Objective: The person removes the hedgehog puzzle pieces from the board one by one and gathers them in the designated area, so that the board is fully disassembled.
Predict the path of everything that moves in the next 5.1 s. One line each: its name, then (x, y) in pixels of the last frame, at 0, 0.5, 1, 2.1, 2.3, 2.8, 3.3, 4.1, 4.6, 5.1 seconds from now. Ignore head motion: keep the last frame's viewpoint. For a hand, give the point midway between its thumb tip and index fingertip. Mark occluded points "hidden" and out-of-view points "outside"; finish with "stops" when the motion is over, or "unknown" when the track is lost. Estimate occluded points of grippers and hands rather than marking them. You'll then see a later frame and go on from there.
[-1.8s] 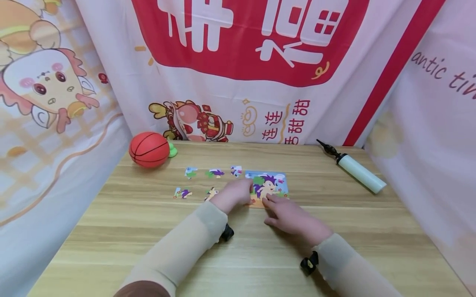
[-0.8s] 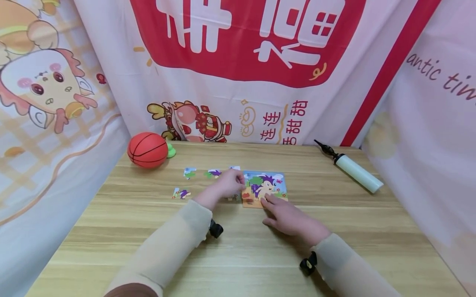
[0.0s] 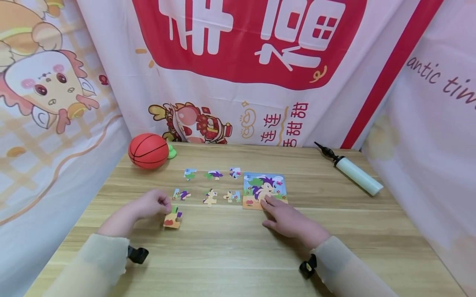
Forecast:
cream hedgehog belly puzzle piece: (261, 204) (261, 204) (261, 204) (263, 202) (263, 202) (267, 201) (267, 201) (268, 200) (266, 198) (243, 199)
left hand: (167, 210) (165, 214) (192, 199) (256, 199) (257, 199) (259, 199) (259, 200) (260, 199) (255, 194) (232, 192)

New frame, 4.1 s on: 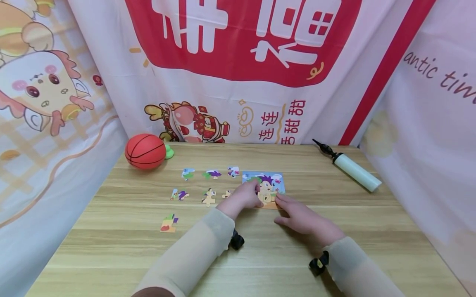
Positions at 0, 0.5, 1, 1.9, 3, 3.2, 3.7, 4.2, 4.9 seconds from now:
cream hedgehog belly puzzle piece: (266, 199) (264, 197) (240, 198) (201, 224) stops
left hand: (258, 198) (254, 193) (230, 191) (194, 214) (238, 199) (254, 202) (271, 200) (273, 199) (276, 199)

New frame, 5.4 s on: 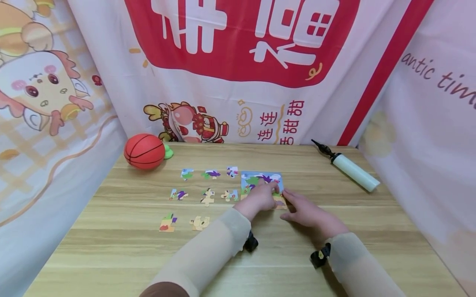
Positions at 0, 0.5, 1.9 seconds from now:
left hand: (277, 199) (267, 190) unknown

